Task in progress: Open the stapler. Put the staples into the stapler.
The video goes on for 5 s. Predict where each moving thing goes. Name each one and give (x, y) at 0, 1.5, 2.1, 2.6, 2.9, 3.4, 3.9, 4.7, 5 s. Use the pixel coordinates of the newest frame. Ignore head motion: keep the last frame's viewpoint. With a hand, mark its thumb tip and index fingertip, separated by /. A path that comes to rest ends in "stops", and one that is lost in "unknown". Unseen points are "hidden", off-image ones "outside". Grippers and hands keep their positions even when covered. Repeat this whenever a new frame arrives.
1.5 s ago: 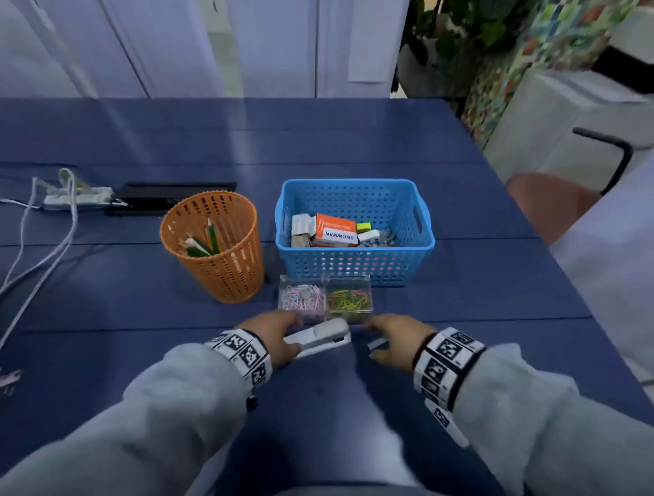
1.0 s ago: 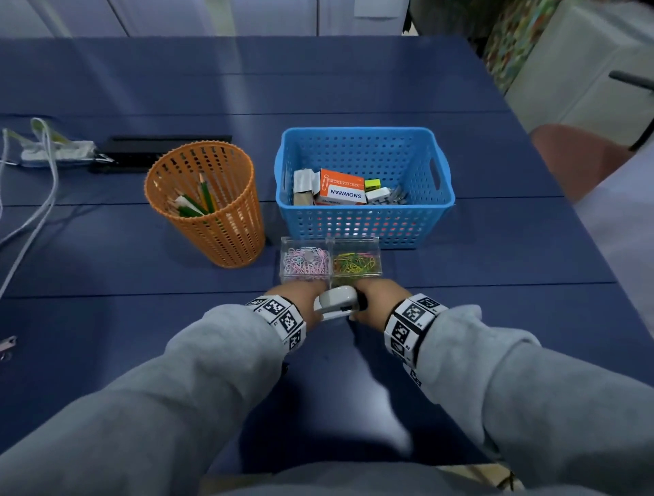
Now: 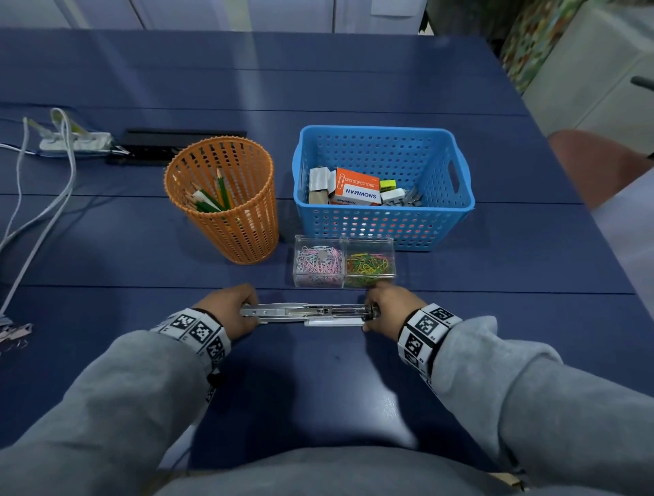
white stapler: (310, 314) (335, 314) (329, 315) (323, 314) (323, 315) (326, 314) (325, 314) stops
left hand: (259, 319)/(256, 309) (316, 321)/(326, 303) stops
right hand: (362, 328)/(365, 306) (380, 306)/(377, 297) (357, 304)/(346, 280) (347, 310)/(346, 308) (346, 312)/(344, 307) (349, 315)/(343, 297) (352, 318)/(348, 310) (341, 320)/(339, 312) (346, 315)/(325, 311)

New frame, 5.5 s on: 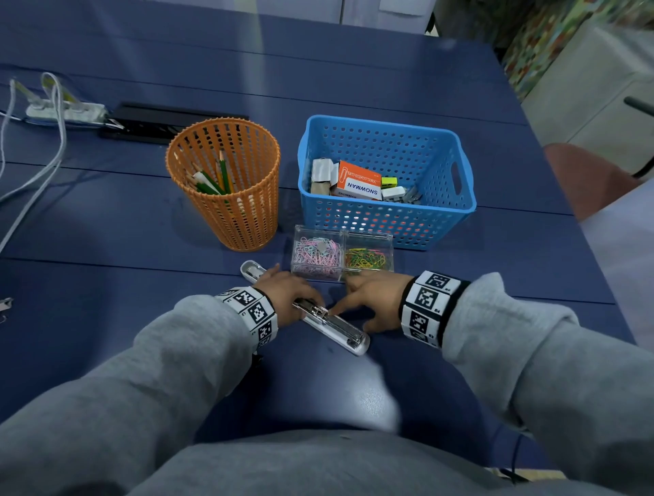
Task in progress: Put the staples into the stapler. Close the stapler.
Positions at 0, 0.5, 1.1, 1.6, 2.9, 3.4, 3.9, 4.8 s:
white stapler: (317, 315) (317, 317) (316, 316) (316, 316) (321, 314) (320, 311) (325, 310) (334, 301)
left hand: (306, 312)/(324, 300) (308, 312)/(327, 300) (308, 312)/(326, 300) (307, 312)/(313, 299) (313, 311)/(328, 298) (316, 313)/(329, 298) (311, 319)/(320, 294) (317, 293)/(317, 269)
right hand: (362, 330)/(328, 310) (354, 336)/(325, 315) (353, 339)/(323, 315) (354, 339)/(331, 317) (364, 316)/(341, 293) (352, 314)/(342, 300) (355, 315)/(353, 305) (362, 312)/(368, 301)

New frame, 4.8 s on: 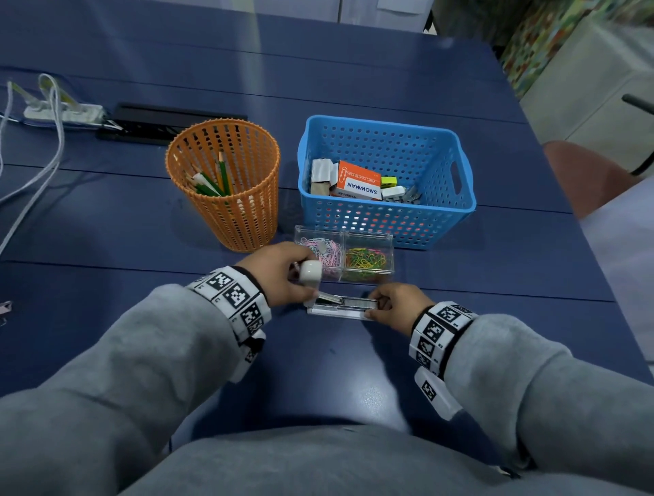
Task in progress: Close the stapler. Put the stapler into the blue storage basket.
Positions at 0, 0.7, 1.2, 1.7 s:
white stapler: (335, 302) (358, 306) (362, 300) (372, 232)
left hand: (317, 294)/(317, 269) (346, 314)/(346, 293) (350, 310)/(349, 294) (361, 247)/(362, 217)
right hand: (363, 312)/(369, 301) (362, 330)/(371, 308) (364, 287)/(374, 294) (389, 218)/(394, 227)

